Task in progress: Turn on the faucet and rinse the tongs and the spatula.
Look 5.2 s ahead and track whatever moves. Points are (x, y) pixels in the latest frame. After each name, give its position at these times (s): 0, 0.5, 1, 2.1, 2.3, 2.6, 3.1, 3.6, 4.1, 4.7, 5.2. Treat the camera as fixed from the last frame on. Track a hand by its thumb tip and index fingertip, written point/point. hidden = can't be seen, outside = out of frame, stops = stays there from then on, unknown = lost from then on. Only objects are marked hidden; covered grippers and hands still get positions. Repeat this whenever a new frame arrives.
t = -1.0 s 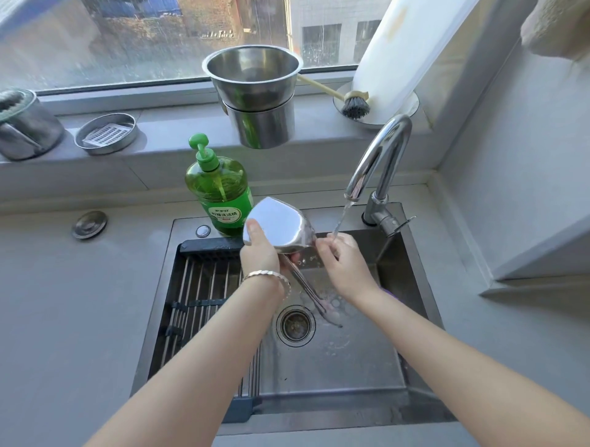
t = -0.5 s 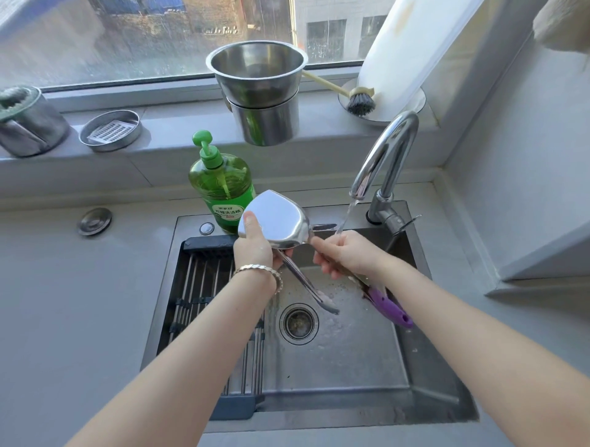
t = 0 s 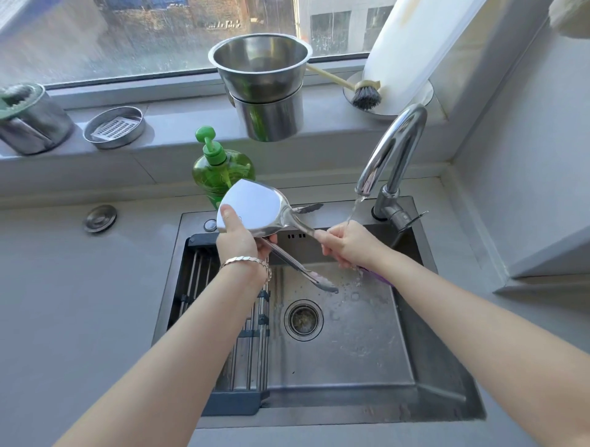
steel spatula with purple handle: (306, 229) (296, 236) (280, 237) (293, 254) (318, 271) (334, 276) (286, 244) (294, 257) (400, 290) (399, 293) (381, 304)
steel tongs: (293, 262) (281, 264) (265, 265) (247, 286) (253, 312) (287, 324) (300, 274) (320, 292) (347, 345) (337, 333) (307, 333)
left hand: (226, 204)/(243, 216) (205, 214)/(222, 226) (184, 220)/(202, 232) (198, 227)/(217, 242) (247, 238)/(249, 254) (279, 247)/(267, 267) (278, 218)/(283, 220) (295, 244)/(296, 244) (337, 308)/(333, 298) (328, 276)/(323, 284) (297, 260)/(289, 271)
right hand: (311, 232)/(326, 255) (336, 257)/(330, 270) (321, 253)/(323, 267) (328, 246)/(340, 266) (350, 273)/(372, 303) (366, 286)/(391, 319) (311, 256)/(316, 277) (311, 245)/(317, 272) (390, 286)/(415, 302) (392, 288)/(424, 304) (372, 306)/(369, 287)

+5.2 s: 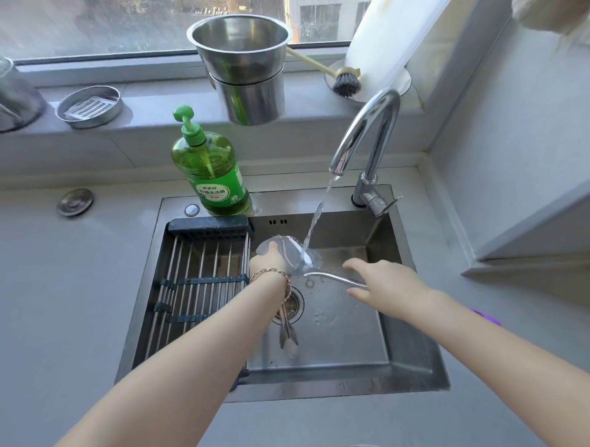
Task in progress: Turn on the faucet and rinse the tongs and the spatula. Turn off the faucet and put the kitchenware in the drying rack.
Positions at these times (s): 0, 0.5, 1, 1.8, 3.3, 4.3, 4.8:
steel spatula with purple handle: (355, 283) (335, 291) (330, 277) (298, 246) (317, 245) (354, 283) (284, 289)
steel tongs: (284, 312) (287, 276) (305, 276) (290, 283) (274, 275) (281, 255) (192, 286)
left hand: (276, 242)/(268, 254) (280, 220)/(289, 229) (316, 208)/(309, 223) (304, 222)/(301, 222) (290, 241)/(280, 213) (277, 274)/(277, 254) (188, 304)/(195, 288)
right hand: (345, 283)/(344, 266) (322, 240)/(308, 252) (321, 228)/(309, 252) (357, 268)/(350, 266) (313, 267)/(314, 271) (348, 283)/(343, 290) (278, 285)/(274, 294)

